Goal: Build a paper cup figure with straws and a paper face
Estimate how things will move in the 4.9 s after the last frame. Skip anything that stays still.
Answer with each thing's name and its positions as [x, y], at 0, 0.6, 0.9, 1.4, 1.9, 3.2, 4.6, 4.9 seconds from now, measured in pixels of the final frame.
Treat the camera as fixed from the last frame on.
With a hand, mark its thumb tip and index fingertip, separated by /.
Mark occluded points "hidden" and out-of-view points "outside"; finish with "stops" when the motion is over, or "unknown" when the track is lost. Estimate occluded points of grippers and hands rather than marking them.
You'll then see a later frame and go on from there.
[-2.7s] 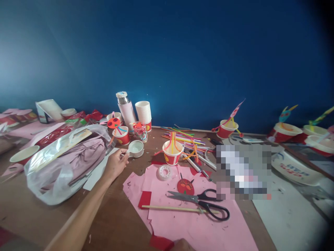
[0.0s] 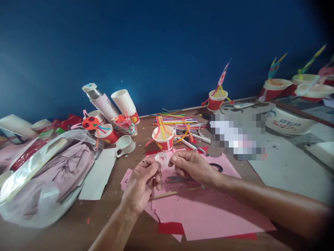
small piece of clear tape: [165, 162] [164, 164] [163, 164] [163, 163] [163, 161] [169, 163] [152, 117] [151, 118]
left hand: [158, 163]/[155, 168] [157, 162]/[155, 165] [156, 161]/[153, 165] [158, 163]/[154, 164] [157, 162]/[153, 162] [170, 167]/[165, 165] [150, 120]/[152, 117] [152, 120]/[154, 116]
right hand: [171, 157]/[173, 167] [170, 166]/[174, 168] [170, 167]/[175, 168] [172, 165]/[171, 166] [171, 162]/[173, 165] [177, 162]/[176, 166] [160, 115]/[156, 119] [157, 117]/[153, 121]

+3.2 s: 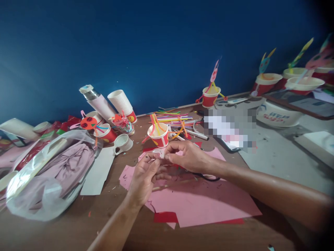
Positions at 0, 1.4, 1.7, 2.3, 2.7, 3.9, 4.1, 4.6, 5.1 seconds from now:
small piece of clear tape: [161, 157] [146, 115] [145, 116] [147, 116] [148, 115] [150, 113] [151, 113] stops
left hand: [161, 160]/[158, 159] [143, 118]/[146, 116] [146, 118]/[147, 115] [148, 117]/[146, 119] [147, 117]/[145, 117] [147, 117]/[147, 116] [147, 117]/[147, 117] stops
right hand: [169, 156]/[168, 160] [154, 113]/[150, 117] [151, 115]/[146, 119] [151, 116]/[150, 119] [152, 113]/[154, 117] [153, 111]/[160, 117] [153, 109]/[159, 115] [156, 110]/[160, 117] [159, 117]/[160, 118]

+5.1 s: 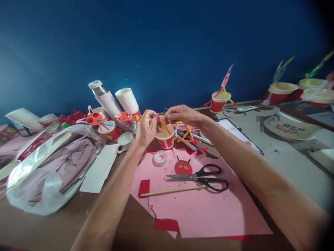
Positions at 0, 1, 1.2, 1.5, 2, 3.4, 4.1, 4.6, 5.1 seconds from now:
right hand: [167, 118]/[168, 119] [166, 114]/[165, 115] [167, 114]/[165, 115] [167, 114]/[165, 115] [166, 115]/[165, 116] [167, 116]/[160, 118] [164, 117]/[161, 108] [165, 115]/[162, 117] [166, 114]/[163, 117]

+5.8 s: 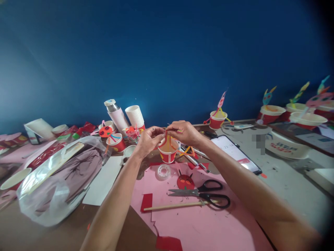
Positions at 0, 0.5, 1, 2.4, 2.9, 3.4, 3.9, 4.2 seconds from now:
red paper cup figure with yellow straw neck: [168, 151] [169, 151] [170, 152] [160, 149] stops
left hand: [166, 135]/[165, 132] [168, 136]/[163, 129] [166, 137]/[167, 133] [161, 131]/[160, 131] [162, 132]/[161, 130] [161, 131]/[161, 130] stops
right hand: [169, 132]/[166, 134] [168, 132]/[165, 134] [166, 133]/[167, 130] [170, 129]/[167, 129] [177, 127]/[174, 128] [192, 169]/[193, 172] [189, 177]/[190, 178] [185, 180]/[189, 177]

